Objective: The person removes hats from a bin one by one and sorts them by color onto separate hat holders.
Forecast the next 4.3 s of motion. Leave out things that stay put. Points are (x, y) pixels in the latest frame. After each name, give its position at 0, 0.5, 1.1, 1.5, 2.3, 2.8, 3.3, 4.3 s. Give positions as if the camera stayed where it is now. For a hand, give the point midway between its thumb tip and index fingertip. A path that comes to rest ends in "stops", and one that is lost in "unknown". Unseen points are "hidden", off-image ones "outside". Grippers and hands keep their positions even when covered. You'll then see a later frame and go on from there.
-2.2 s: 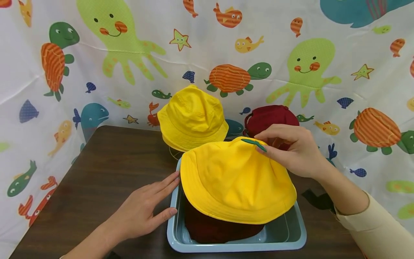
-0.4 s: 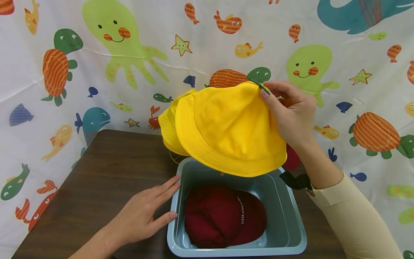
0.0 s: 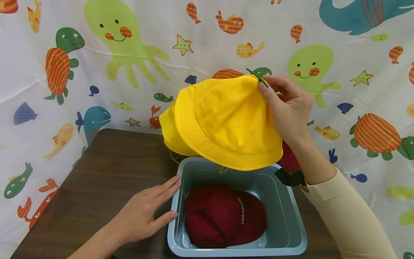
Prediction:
yellow bucket hat with green tab: (229, 122) (222, 112) (210, 103) (205, 106) (195, 115) stops
right hand: (248, 82) (237, 73) (222, 69) (212, 74) (196, 86) (194, 92) (204, 91) (217, 105)

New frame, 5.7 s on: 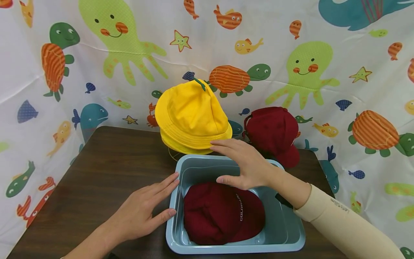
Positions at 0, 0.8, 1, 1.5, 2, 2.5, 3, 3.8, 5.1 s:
maroon baseball cap with white lettering: (223, 214) (223, 214) (223, 214) (223, 214) (223, 214) (223, 214) (222, 215) (221, 212) (219, 201)
right hand: (201, 163) (195, 184) (194, 188) (194, 199) (196, 206) (197, 207) (197, 207) (203, 201) (216, 188)

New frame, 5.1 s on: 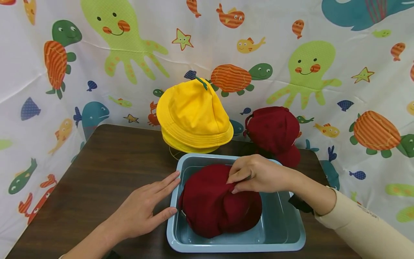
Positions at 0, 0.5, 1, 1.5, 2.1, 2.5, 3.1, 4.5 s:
maroon baseball cap with white lettering: (221, 200) (223, 190) (232, 177) (245, 163) (268, 139) (278, 130) (290, 115) (288, 120)
right hand: (217, 187) (226, 177) (241, 166) (258, 151) (284, 123) (296, 113) (307, 95) (293, 98)

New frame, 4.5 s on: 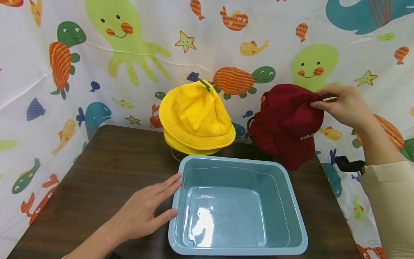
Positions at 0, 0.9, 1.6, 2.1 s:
maroon baseball cap with white lettering: (290, 123) (284, 130) (281, 134) (279, 135)
right hand: (296, 101) (283, 110) (278, 115) (276, 115)

